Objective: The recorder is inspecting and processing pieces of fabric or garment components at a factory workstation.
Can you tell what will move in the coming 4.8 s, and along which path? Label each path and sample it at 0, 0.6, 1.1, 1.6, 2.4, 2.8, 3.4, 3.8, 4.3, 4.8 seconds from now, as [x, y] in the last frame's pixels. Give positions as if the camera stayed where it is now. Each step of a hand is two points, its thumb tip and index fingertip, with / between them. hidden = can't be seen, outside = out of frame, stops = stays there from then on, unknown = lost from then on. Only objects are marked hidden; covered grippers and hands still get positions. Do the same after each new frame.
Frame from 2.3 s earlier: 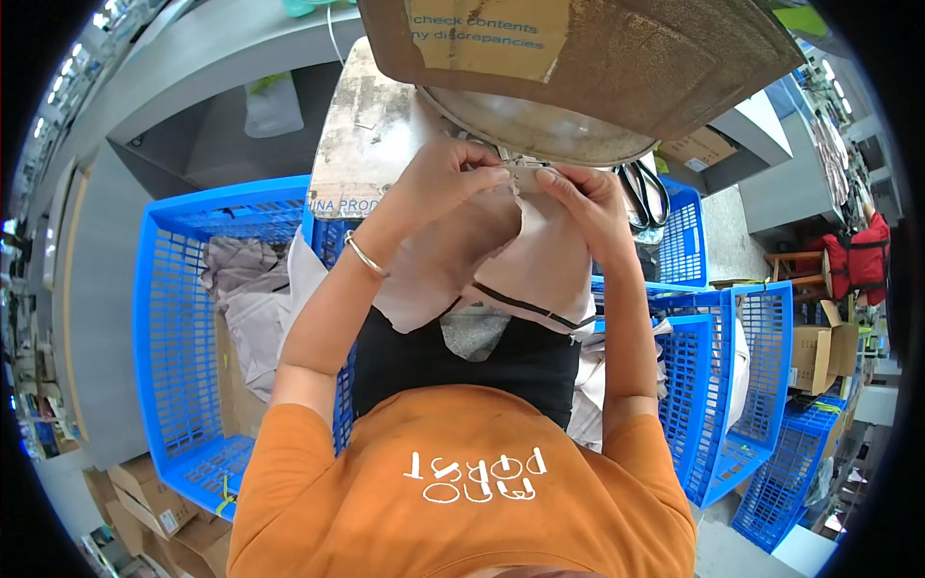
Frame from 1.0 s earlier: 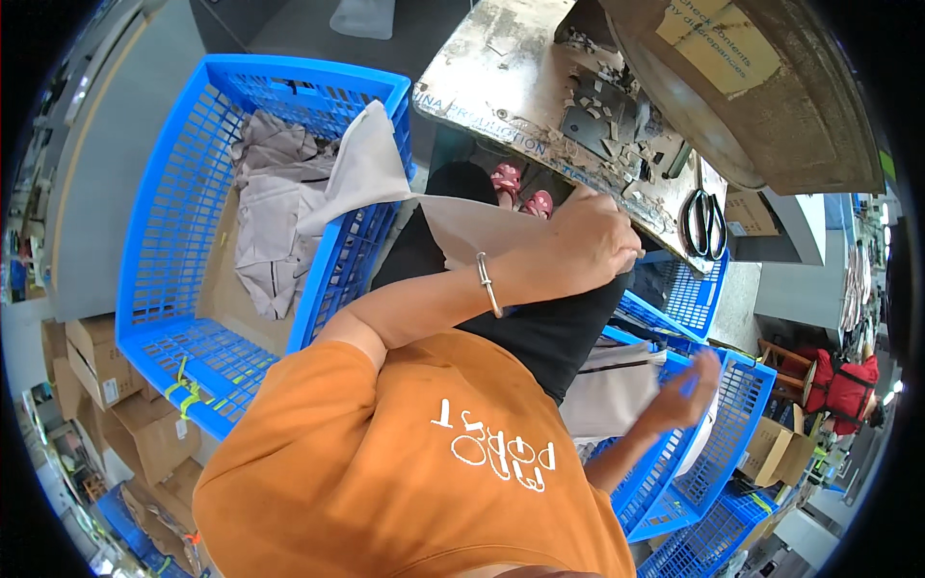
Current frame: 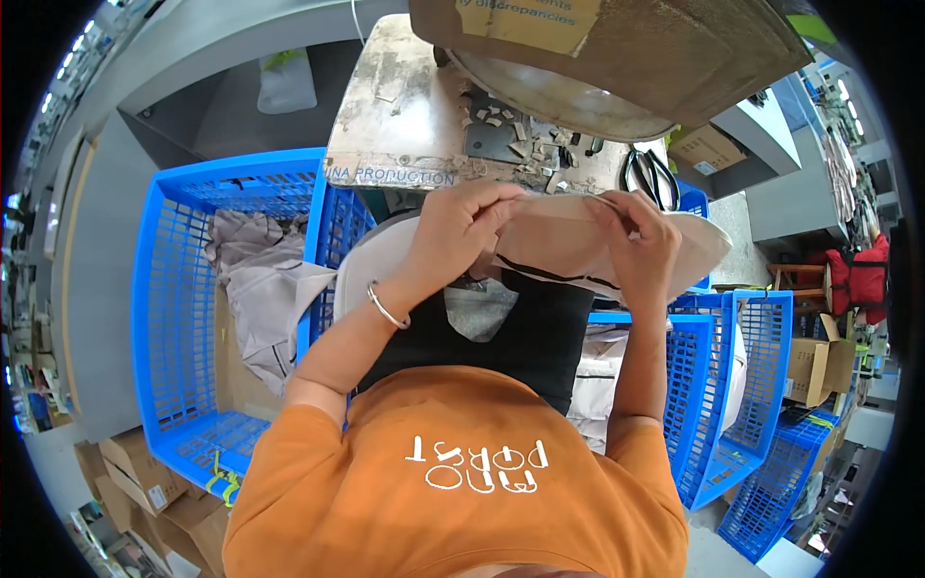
beige fabric piece: [578, 238] [596, 187] [590, 183] [592, 181] [589, 170] [633, 248] [592, 392] [592, 392] hidden hidden
beige fabric piece: [376, 264] [476, 239] [384, 291] [387, 280] [407, 261] [366, 251] [395, 318] [406, 312] [471, 348] [510, 287]
beige fabric piece: hidden hidden hidden hidden hidden hidden [314, 284] [310, 289] [304, 298] [409, 290]
left hand: [509, 210]/[519, 201] [520, 194]/[521, 179] [508, 163]/[505, 154] [510, 161]/[512, 150] [516, 125]/[516, 120] [465, 122]/[466, 121] [605, 364]/[600, 357] [335, 285]/[335, 275] [402, 250]/[402, 245] [496, 209]/[499, 195]
right hand: [597, 205]/[603, 201] [599, 173]/[602, 169] [596, 168]/[598, 165] [596, 164]/[597, 163] [600, 156]/[601, 154] [700, 244]/[703, 242] [495, 298]/[484, 284] [451, 303]/[452, 286] [612, 407]/[554, 390] [533, 234]/[529, 222]

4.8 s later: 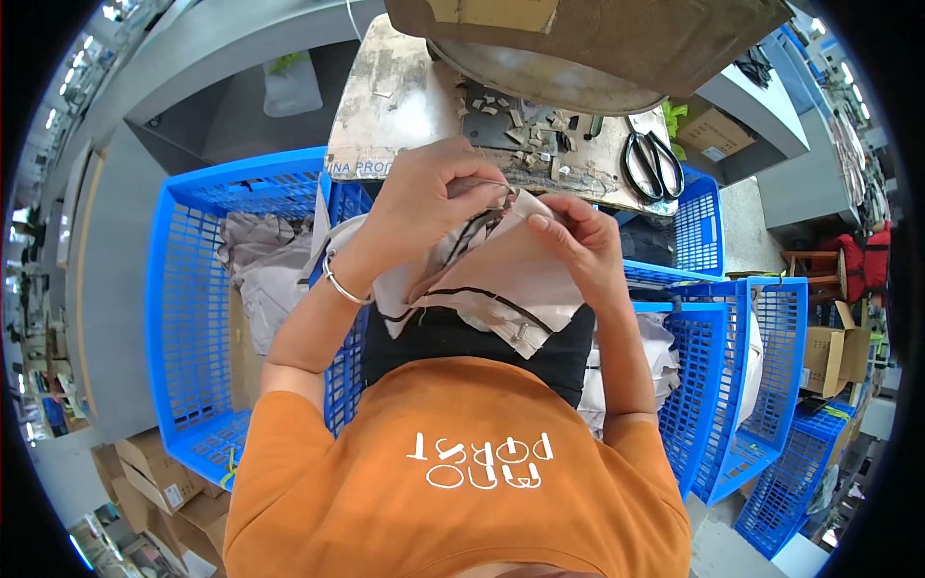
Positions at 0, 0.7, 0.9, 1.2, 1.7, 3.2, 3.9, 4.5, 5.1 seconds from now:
beige fabric piece: [513, 275] [491, 361] [661, 313] [604, 299] [568, 318] [677, 320] [612, 380] stops
beige fabric piece: [408, 277] [389, 282] [412, 329] [410, 332] [410, 326] [364, 254] [546, 292] [561, 253] [561, 211]
beige fabric piece: [318, 238] [318, 238] [318, 238] [318, 238] [318, 238] [318, 238] [336, 238] [477, 259] [456, 197]
left hand: [492, 195]/[495, 181] [529, 295]/[543, 286] [551, 335]/[560, 328] [548, 332]/[552, 323] [509, 289]/[512, 279] [535, 207]/[528, 205] [428, 272]/[431, 267] [528, 191]/[527, 181] [512, 133]/[515, 128]
right hand: [532, 219]/[529, 208] [515, 362]/[495, 327] [672, 405]/[669, 352] [548, 365]/[570, 322] [591, 332]/[585, 319] [709, 307]/[722, 296] [654, 280]/[649, 274] [574, 184]/[574, 185] [557, 134]/[555, 131]

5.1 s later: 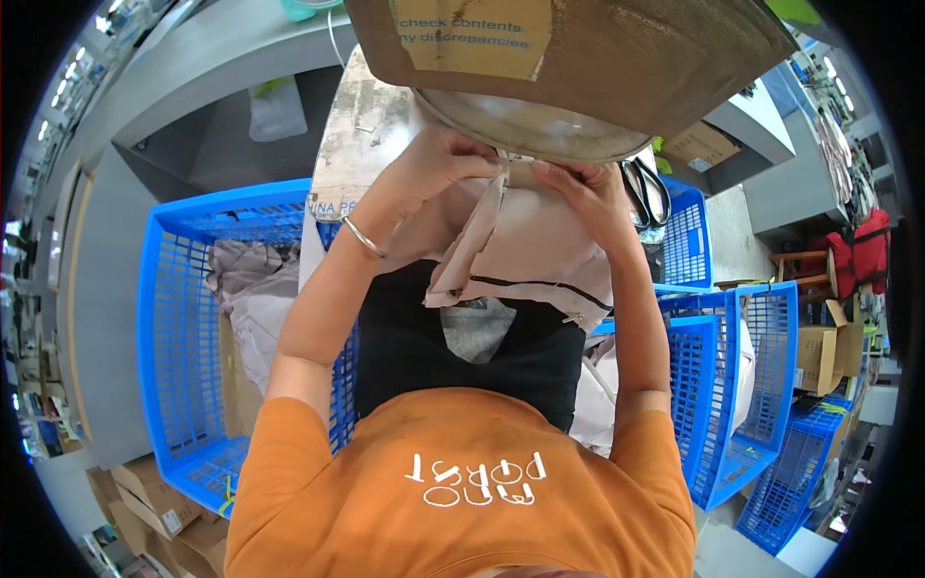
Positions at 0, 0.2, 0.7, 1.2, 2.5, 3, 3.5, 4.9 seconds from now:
beige fabric piece: [546, 249] [545, 247] [601, 277] [592, 400] [592, 400] [592, 400] [592, 400] hidden
beige fabric piece: [441, 231] [443, 229] [423, 267] [425, 261] [567, 223] [564, 212] [662, 321] [592, 392]
beige fabric piece: [311, 249] [311, 249] [311, 249] [311, 249] [448, 246] [450, 229] [370, 283] [567, 231]
beige fabric piece: hidden hidden hidden hidden [307, 285] [307, 285] [307, 285] [470, 268]
left hand: [496, 167]/[499, 161] [497, 166]/[504, 148] [437, 187]/[438, 179] [581, 258]/[580, 255] [482, 166]/[485, 165] [482, 143]/[490, 140] [488, 203]/[489, 199] [489, 212]/[491, 201]
right hand: [542, 166]/[539, 162] [542, 163]/[538, 160] [616, 262]/[616, 260] [578, 339]/[573, 321] [570, 174]/[575, 171] [572, 159]/[574, 157] [702, 307]/[706, 308] [595, 194]/[593, 182]

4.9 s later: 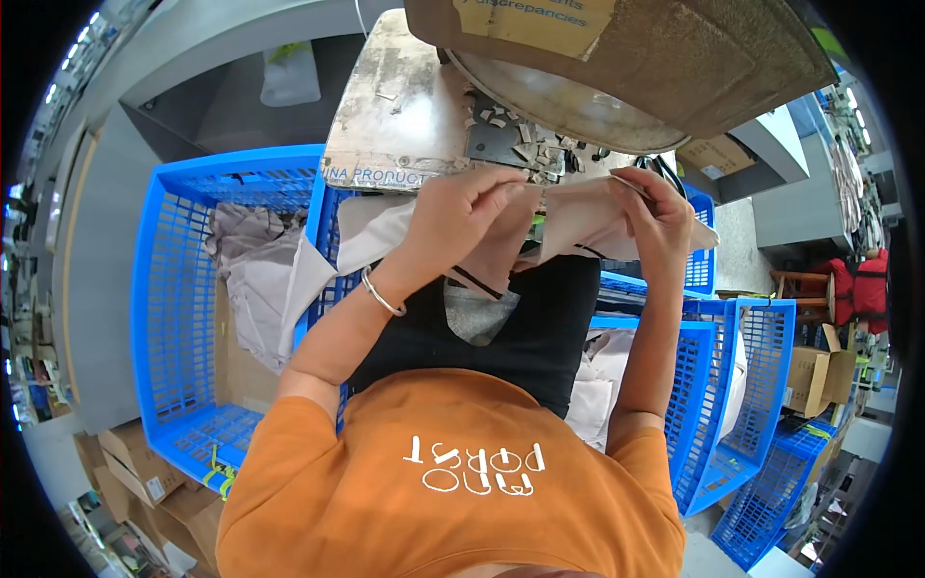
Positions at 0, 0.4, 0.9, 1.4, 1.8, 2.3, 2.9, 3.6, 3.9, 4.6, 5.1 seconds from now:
beige fabric piece: [593, 220] [589, 208] [590, 201] [693, 351] [589, 396] [589, 396] [589, 396] [589, 396] [589, 396] hidden hidden
beige fabric piece: [484, 249] [469, 237] [472, 226] [412, 251] [453, 283] [555, 294] [586, 207] [584, 206] [602, 207] [593, 389] [593, 389]
beige fabric piece: [303, 289] [303, 289] [303, 289] [303, 289] [303, 289] [356, 274] [475, 227] [476, 201] [469, 184] [428, 272] [555, 304]
beige fabric piece: hidden hidden hidden hidden hidden hidden [312, 248] [312, 248] [312, 248] [312, 248] [368, 296]
left hand: [509, 193]/[512, 182] [503, 146]/[506, 141] [493, 123]/[501, 119] [545, 226]/[542, 218] [604, 345]/[604, 334] [471, 293]/[459, 263] [511, 161]/[504, 155] [508, 129]/[513, 127] [478, 94]/[484, 93] [601, 329]/[595, 325] [514, 272]/[502, 239]
right hand: [618, 187]/[616, 175] [602, 161]/[602, 165] [608, 158]/[605, 160] [721, 331]/[731, 328] [477, 324]/[474, 297] [563, 285]/[568, 278] [609, 172]/[611, 170] [608, 161]/[614, 158] [642, 169]/[646, 168] [585, 350]/[594, 334] [576, 256]/[577, 249]

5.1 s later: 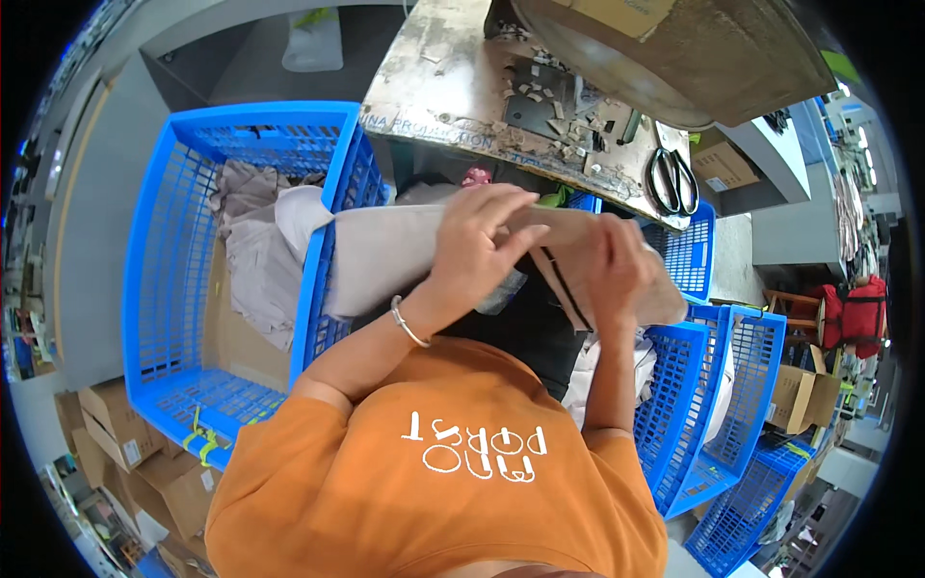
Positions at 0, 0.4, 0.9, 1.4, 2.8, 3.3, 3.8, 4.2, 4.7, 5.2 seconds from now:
beige fabric piece: [581, 263] [612, 189] [617, 178] [621, 173] [595, 368] [595, 368] [595, 368] [595, 368] hidden hidden
beige fabric piece: [383, 253] [468, 215] [484, 170] [489, 153] [603, 302] [590, 229] [593, 201] [614, 200] [640, 366] [614, 353]
beige fabric piece: [301, 217] [301, 217] [301, 217] [301, 217] [410, 219] [496, 218] [482, 184] [468, 175] [455, 228] [495, 266]
left hand: [539, 233]/[531, 201] [544, 162]/[537, 160] [536, 118]/[539, 116] [537, 85]/[542, 88] [559, 256]/[569, 248] [559, 148]/[557, 153] [544, 114]/[549, 115] [516, 70]/[520, 69] [592, 219]/[589, 213] [606, 340]/[613, 319]
right hand: [596, 228]/[598, 222] [635, 168]/[640, 172] [627, 141]/[629, 143] [646, 137]/[650, 138] [710, 279]/[750, 280] [605, 162]/[609, 158] [593, 129]/[591, 132] [649, 154]/[652, 153] [734, 349]/[740, 353] [486, 279]/[482, 254]

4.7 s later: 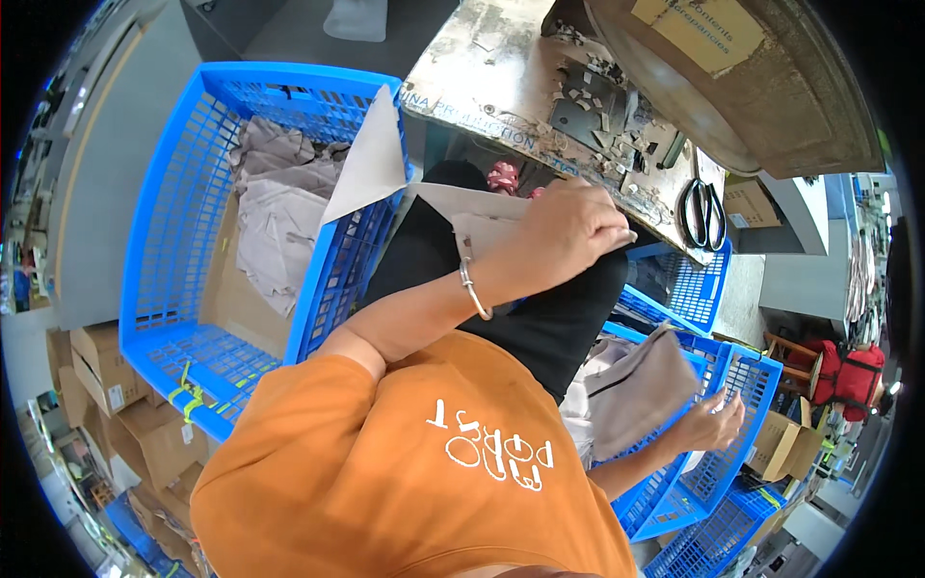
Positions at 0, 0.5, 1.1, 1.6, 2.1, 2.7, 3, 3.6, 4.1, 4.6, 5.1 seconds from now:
beige fabric piece: [639, 390] [622, 378] [622, 378] [622, 378] [622, 378] hidden hidden hidden hidden hidden hidden
beige fabric piece: [484, 224] [515, 267] [660, 236] [650, 214] [656, 207] [611, 380] stops
beige fabric piece: [369, 162] [369, 162] [580, 222] [566, 185] [572, 184] [487, 205] [514, 257] [701, 223] [692, 202] [686, 195] [687, 190]
beige fabric piece: hidden hidden [380, 145] [380, 145] [380, 145] [380, 145] [380, 145] [403, 217] [432, 173] [433, 179] [456, 194]
left hand: [621, 239]/[620, 232] [613, 361]/[623, 342] [577, 181]/[585, 173] [588, 128]/[587, 125] [578, 94]/[578, 95] [621, 265]/[617, 271] [622, 352]/[622, 346] [572, 194]/[579, 186] [590, 169]/[604, 151] [592, 135]/[585, 131] [600, 122]/[594, 128]
right hand: [732, 389]/[736, 395] [502, 278]/[502, 252] [675, 203]/[677, 208] [664, 164]/[662, 165] [678, 180]/[678, 184] [677, 366]/[685, 359] [515, 279]/[526, 254] [699, 229]/[704, 229] [687, 195]/[689, 193] [683, 189]/[685, 187] [689, 187]/[690, 183]

